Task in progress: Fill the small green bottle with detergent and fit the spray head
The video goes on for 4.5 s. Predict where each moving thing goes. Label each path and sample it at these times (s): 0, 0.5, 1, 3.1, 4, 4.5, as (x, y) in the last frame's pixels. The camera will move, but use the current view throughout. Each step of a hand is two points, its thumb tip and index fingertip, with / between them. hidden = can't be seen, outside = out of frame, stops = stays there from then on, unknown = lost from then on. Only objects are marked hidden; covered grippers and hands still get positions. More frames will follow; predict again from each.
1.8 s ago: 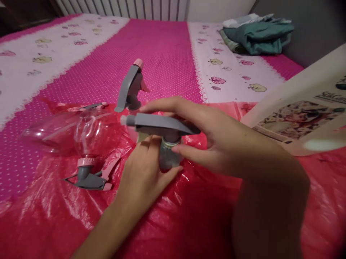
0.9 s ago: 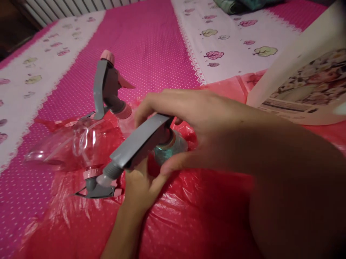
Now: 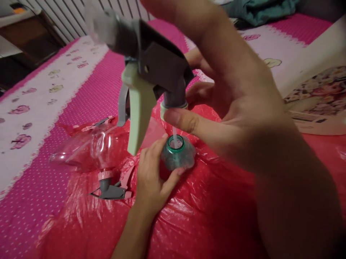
grey spray head with green trigger: (151, 65) (153, 119) (163, 125) (177, 143) (165, 147) (164, 147)
small green bottle: (178, 154) (177, 156) (177, 157) (172, 169) stops
right hand: (140, 118)/(132, 91) (161, 127)/(148, 117) (169, 132)/(171, 125) (178, 147)/(169, 150) (167, 153)/(149, 145) (171, 149)/(149, 143)

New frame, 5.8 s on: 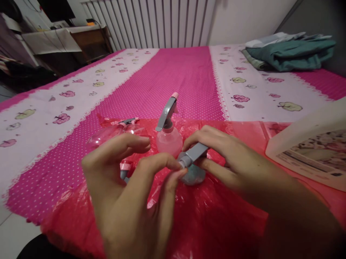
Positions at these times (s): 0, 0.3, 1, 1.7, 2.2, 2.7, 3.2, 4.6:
grey spray head with green trigger: (193, 154) (191, 154) (192, 155) (193, 156) (190, 156) (193, 152) (198, 148) (197, 145)
left hand: (171, 164)/(177, 164) (170, 165)/(175, 159) (173, 166)/(181, 154) (176, 171)/(181, 164) (174, 170)/(181, 169) (172, 165)/(177, 165) (176, 185)/(185, 175) (186, 173)/(191, 152)
right hand: (200, 159)/(186, 158) (200, 158)/(187, 157) (196, 155)/(184, 153) (195, 159)/(182, 151) (199, 157)/(184, 153) (204, 160)/(196, 155) (202, 162)/(208, 156) (199, 161)/(208, 158)

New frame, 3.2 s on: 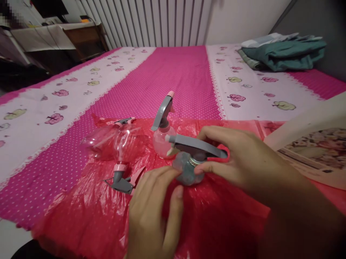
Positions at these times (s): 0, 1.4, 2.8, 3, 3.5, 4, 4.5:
grey spray head with green trigger: (195, 147) (193, 145) (197, 147) (198, 148) (198, 147) (198, 146) (202, 149)
left hand: (173, 186)/(181, 175) (183, 174)/(188, 153) (199, 158)/(194, 152) (198, 159)/(195, 153) (197, 162)/(200, 157) (197, 163)/(208, 154) (197, 164)/(206, 154)
right hand: (198, 162)/(204, 156) (195, 161)/(204, 158) (201, 163)/(205, 157) (205, 160)/(205, 160) (211, 156)/(191, 143) (206, 152)/(195, 103) (210, 155)/(189, 141)

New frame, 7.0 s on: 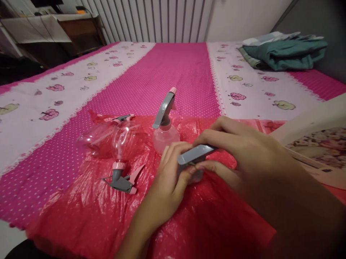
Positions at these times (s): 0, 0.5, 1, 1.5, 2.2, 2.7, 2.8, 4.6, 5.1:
grey spray head with green trigger: (197, 153) (197, 154) (210, 156) (213, 161) (204, 159) (205, 161) (205, 158) hidden hidden
left hand: (196, 163)/(201, 150) (196, 164)/(202, 151) (199, 170)/(197, 143) (211, 169)/(199, 147) (205, 168)/(203, 149) (207, 170)/(203, 153) (205, 168)/(204, 153) (205, 174)/(202, 157) (202, 172)/(201, 157)
right hand: (205, 157)/(198, 148) (209, 156)/(198, 143) (220, 156)/(213, 157) (216, 161)/(218, 160) (204, 161)/(187, 157) (202, 163)/(187, 156) (202, 162)/(188, 156) unknown

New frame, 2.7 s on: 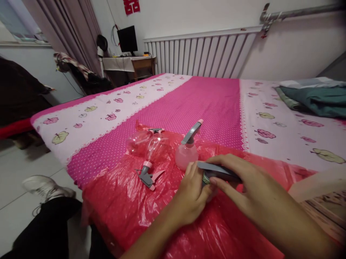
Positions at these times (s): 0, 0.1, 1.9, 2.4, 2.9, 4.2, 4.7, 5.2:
left hand: (218, 181)/(217, 170) (217, 180)/(218, 170) (217, 189)/(216, 174) (214, 185)/(215, 174) (212, 179)/(215, 171) (212, 180)/(213, 170) (224, 195)/(215, 169) (220, 194)/(214, 168)

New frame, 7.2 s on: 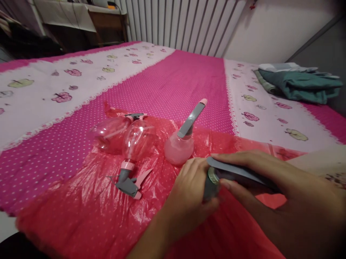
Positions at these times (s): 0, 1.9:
left hand: (216, 192)/(220, 173) (229, 194)/(228, 172)

